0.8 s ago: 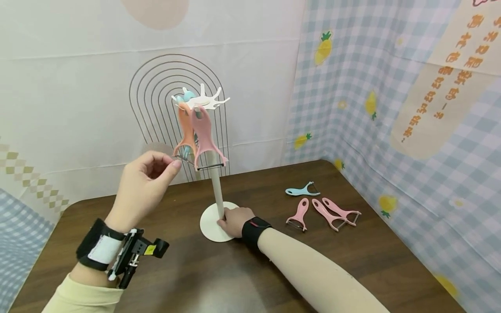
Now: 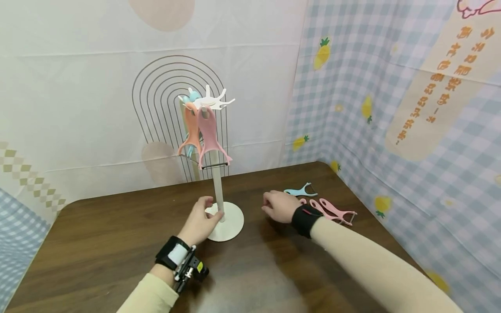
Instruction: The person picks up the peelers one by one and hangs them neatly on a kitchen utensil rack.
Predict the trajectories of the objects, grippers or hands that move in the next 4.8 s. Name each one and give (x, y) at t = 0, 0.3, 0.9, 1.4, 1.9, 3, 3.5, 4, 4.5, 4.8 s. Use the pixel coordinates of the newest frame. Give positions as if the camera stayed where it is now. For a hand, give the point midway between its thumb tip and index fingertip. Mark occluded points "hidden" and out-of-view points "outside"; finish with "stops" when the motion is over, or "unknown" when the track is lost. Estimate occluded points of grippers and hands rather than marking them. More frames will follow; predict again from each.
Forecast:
pink peeler: (303, 202) (303, 202) (294, 220) (285, 213) (278, 208) (241, 104) (218, 90) (215, 89) (212, 92) (212, 93)
left hand: (219, 204) (230, 210) (230, 216) stops
right hand: (266, 208) (289, 204) (293, 216) (288, 210) (283, 210) (245, 108) (227, 100) (225, 102) (223, 105) (220, 108)

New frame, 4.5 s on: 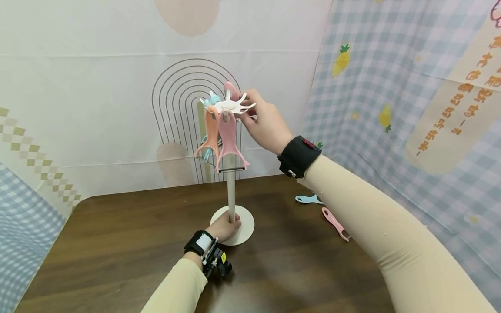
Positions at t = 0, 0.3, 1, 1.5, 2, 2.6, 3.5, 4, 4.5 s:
pink peeler: (233, 94) (232, 94) (234, 94) (236, 116) (239, 125) stops
light blue peeler: (310, 199) (310, 199) (310, 199) (310, 199) (310, 199) (310, 199) (301, 198) (298, 199) (293, 188)
right hand: (241, 107) (239, 110) (239, 112) (240, 118) (265, 143) (304, 194) (305, 199) (302, 200) (297, 191)

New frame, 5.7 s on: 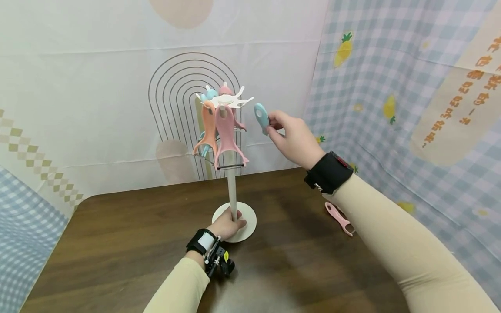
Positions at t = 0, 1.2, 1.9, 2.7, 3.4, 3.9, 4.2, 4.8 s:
light blue peeler: (264, 123) (251, 105) (243, 110) (241, 117) stops
pink peeler: (340, 218) (340, 218) (340, 218) (340, 218) (340, 218) (340, 218) (338, 219) (332, 212)
right hand: (267, 127) (253, 110) (246, 115) (249, 123) (285, 160) (320, 203) (330, 215) (336, 221)

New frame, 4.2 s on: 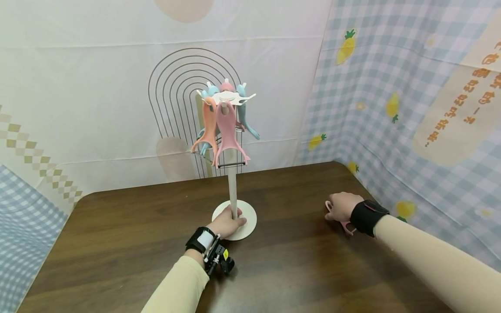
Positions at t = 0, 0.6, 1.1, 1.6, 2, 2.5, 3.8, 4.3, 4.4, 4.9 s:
pink peeler: (341, 219) (334, 212) (330, 209) (317, 212) (311, 213) (293, 172) (266, 113) (264, 113) (263, 113) (256, 115)
right hand: (331, 214) (337, 220) (332, 212) (324, 217) (317, 215) (296, 176) (271, 118) (269, 119) (268, 119) (262, 124)

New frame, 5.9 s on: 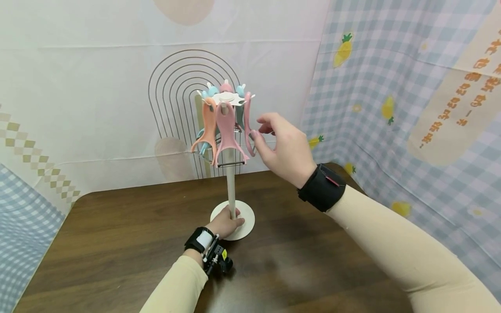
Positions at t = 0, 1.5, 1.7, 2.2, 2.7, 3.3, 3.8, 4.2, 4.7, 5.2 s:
pink peeler: hidden (352, 216) (352, 216) (350, 215) (349, 214) (337, 201) (306, 177) (291, 151) (276, 126) (258, 127)
right hand: (259, 129) (335, 200) (345, 206) (352, 214) (351, 215) (337, 200) (308, 177) (292, 154) (278, 128) (261, 126)

